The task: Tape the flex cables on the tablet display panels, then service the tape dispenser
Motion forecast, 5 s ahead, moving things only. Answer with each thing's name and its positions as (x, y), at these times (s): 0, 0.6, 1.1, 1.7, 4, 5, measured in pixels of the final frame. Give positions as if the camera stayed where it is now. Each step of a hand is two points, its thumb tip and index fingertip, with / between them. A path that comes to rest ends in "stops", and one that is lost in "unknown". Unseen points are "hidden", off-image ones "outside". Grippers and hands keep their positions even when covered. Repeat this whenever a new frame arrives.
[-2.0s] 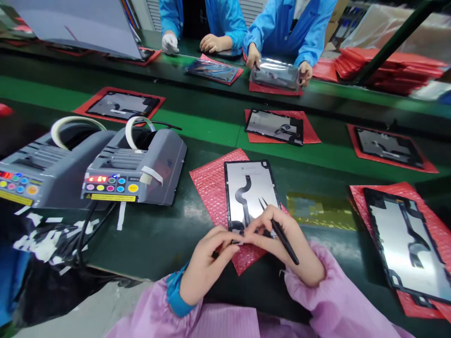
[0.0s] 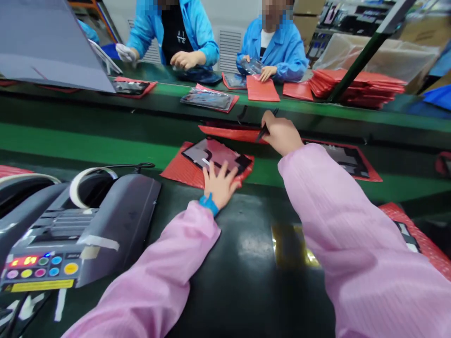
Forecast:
black tweezers: (263, 131) (353, 308) (346, 269) (284, 321) hidden (226, 260)
tablet display panel: (217, 158) (89, 141) stops
tablet display panel: (233, 127) (229, 246) (225, 252) (222, 258) stops
red bubble wrap sleeve: (201, 167) (90, 142) stops
red bubble wrap sleeve: (231, 133) (248, 261) (239, 265) (230, 269) stops
white tape strip: hidden hidden hidden hidden outside (177, 280)
left hand: (240, 185)/(238, 171) (220, 239)/(212, 217) unknown
right hand: (265, 138)/(262, 128) (318, 283)/(302, 265) (320, 250)/(323, 258) (265, 305)/(271, 318) unknown

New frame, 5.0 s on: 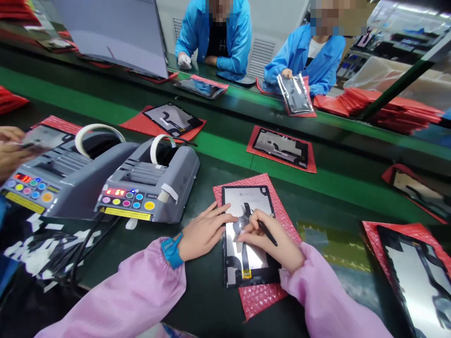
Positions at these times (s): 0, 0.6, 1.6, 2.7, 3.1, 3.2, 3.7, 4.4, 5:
black tweezers: (264, 228) (257, 221) hidden hidden (363, 249) (362, 245) (371, 260) (312, 285) (328, 283)
tablet display panel: (250, 235) (250, 235) (257, 236) (214, 140) stops
tablet display panel: (281, 147) (281, 147) (281, 147) (267, 220) (256, 234) (260, 232) (264, 234) stops
red bubble wrap sleeve: (259, 244) (259, 244) (267, 240) (219, 143) stops
red bubble wrap sleeve: (282, 149) (282, 149) (282, 149) (272, 213) (255, 228) (258, 227) (262, 227) stops
white tape strip: (236, 225) (231, 224) hidden (211, 145) stops
small amber tape piece: hidden hidden hidden hidden hidden hidden hidden (269, 273) (254, 264)
left hand: (224, 228)/(237, 222) (214, 229)/(234, 215) (235, 303)/(263, 268) (256, 216)/(244, 200) (240, 227)/(220, 201) (242, 229)/(222, 203) (248, 251)/(255, 234) (247, 271)/(261, 265) (249, 264)/(249, 268)
right hand: (238, 237)/(259, 233) (232, 223)/(250, 222) (266, 161)/(266, 157) (296, 264)/(286, 251) (346, 233)/(345, 240) (343, 230)/(343, 237) (346, 240)/(347, 253) (298, 270)/(300, 289) (323, 267)/(315, 282)

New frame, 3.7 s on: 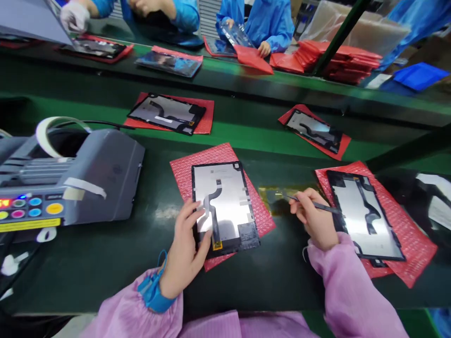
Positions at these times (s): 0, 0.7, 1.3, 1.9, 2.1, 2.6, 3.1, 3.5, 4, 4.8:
black tweezers: (314, 204) (262, 241) (275, 235) (278, 250) (286, 252) (309, 236) (305, 194) (295, 214) (260, 249) (247, 142)
tablet display panel: (314, 130) (314, 130) (314, 130) (314, 130) (314, 130) (314, 130) (314, 130) (314, 130) (314, 130) (235, 120)
red bubble wrap sleeve: (314, 131) (314, 131) (314, 131) (314, 131) (314, 131) (314, 131) (314, 131) (314, 131) (314, 131) (238, 122)
small amber tape piece: hidden (226, 242) (209, 239) (76, 268) (111, 329) (124, 310) hidden hidden hidden hidden
small amber tape piece: hidden hidden hidden hidden hidden hidden hidden (262, 206) (226, 243) hidden
left hand: (205, 229)/(207, 211) (204, 247)/(216, 238) (202, 241)/(205, 244) (75, 269)/(78, 276) (118, 313)/outside (128, 306)/outside (177, 278)/(186, 244) (206, 251)/(218, 216) (176, 226)/(186, 217) (205, 258)/(224, 223)
right hand: (293, 193)/(297, 204) (249, 232)/(254, 247) (269, 223)/(266, 237) (265, 240)/(263, 253) (272, 239)/(273, 254) (289, 223)/(289, 225) (285, 186)/(292, 192) (279, 204)/(287, 214) (244, 241)/(253, 253) (248, 147)/(244, 143)

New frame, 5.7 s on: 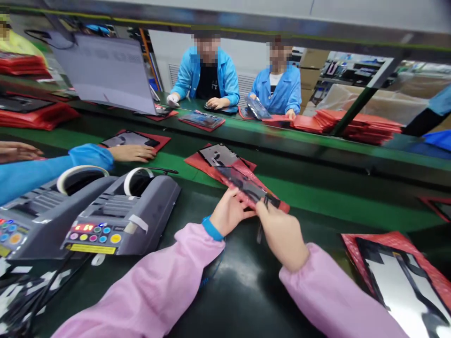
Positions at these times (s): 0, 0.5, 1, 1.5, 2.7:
black tweezers: (262, 221) outside (283, 321) (261, 333) (259, 337)
tablet display panel: (247, 186) (235, 264) (236, 259) stops
red bubble wrap sleeve: (250, 191) (240, 271) (233, 265) stops
small amber tape piece: hidden (273, 281) (239, 304) (223, 309) (224, 312)
left hand: (248, 191)/(249, 187) (221, 273)/(217, 242) (204, 329)/(222, 303) (204, 319)/(224, 297) (204, 319)/(224, 300)
right hand: (264, 212)/(257, 210) (309, 322)/(282, 294) (266, 305)/(277, 321) (241, 316)/(251, 334) (239, 320)/outside

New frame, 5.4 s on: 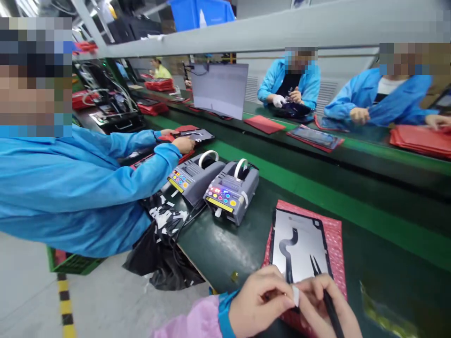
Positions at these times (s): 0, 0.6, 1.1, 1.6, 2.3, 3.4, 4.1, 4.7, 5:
black tweezers: (327, 299) (336, 287) (344, 278) (303, 229) (330, 231) (364, 221) (401, 289) outside (436, 304)
tablet display panel: (302, 255) (302, 255) (302, 255) (302, 255) (300, 252) (248, 146) stops
tablet display panel: (440, 213) (440, 213) (440, 213) (440, 213) (440, 213) (390, 200) (336, 245) (322, 246) (322, 246)
red bubble wrap sleeve: (307, 257) (307, 257) (307, 257) (307, 257) (306, 253) (249, 147) stops
red bubble wrap sleeve: (444, 216) (444, 216) (444, 216) (444, 216) (444, 216) (404, 209) (325, 255) (320, 249) (320, 249)
white tape strip: (295, 295) (265, 285) (297, 261) (286, 242) hidden (300, 161) stops
left hand: (302, 308)/(295, 310) (292, 301)/(292, 301) (290, 268)/(298, 275) (269, 246)/(283, 246) (287, 306)/(308, 284) unknown

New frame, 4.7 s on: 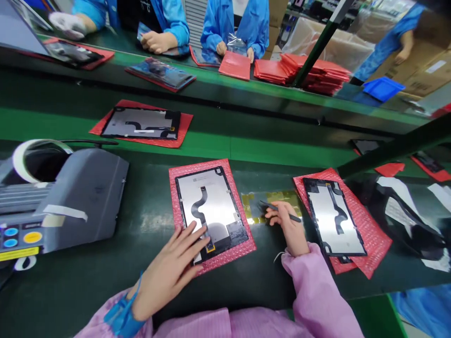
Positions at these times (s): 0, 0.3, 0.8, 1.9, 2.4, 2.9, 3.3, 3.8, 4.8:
black tweezers: (282, 212) (276, 206) (280, 209) (244, 250) (247, 249) (259, 255) (255, 256) (215, 250) (226, 223)
white tape strip: (25, 263) (25, 263) (25, 263) (25, 263) (25, 263) (25, 263) (19, 277) (187, 266) (201, 248)
left hand: (199, 261)/(209, 238) (206, 265)/(213, 236) (205, 267)/(210, 236) (204, 272)/(211, 245) (205, 271)/(215, 253) (142, 276)/(145, 256) (27, 275)/(21, 280) (180, 276)/(187, 282) (191, 256)/(204, 242)
right hand: (280, 203)/(272, 204) (262, 200)/(265, 202) (267, 202)/(270, 209) (227, 248)/(232, 256) (230, 246)/(235, 252) (241, 249)/(243, 252) (241, 251)/(241, 250) (187, 272)/(198, 257) (196, 238)/(224, 232)

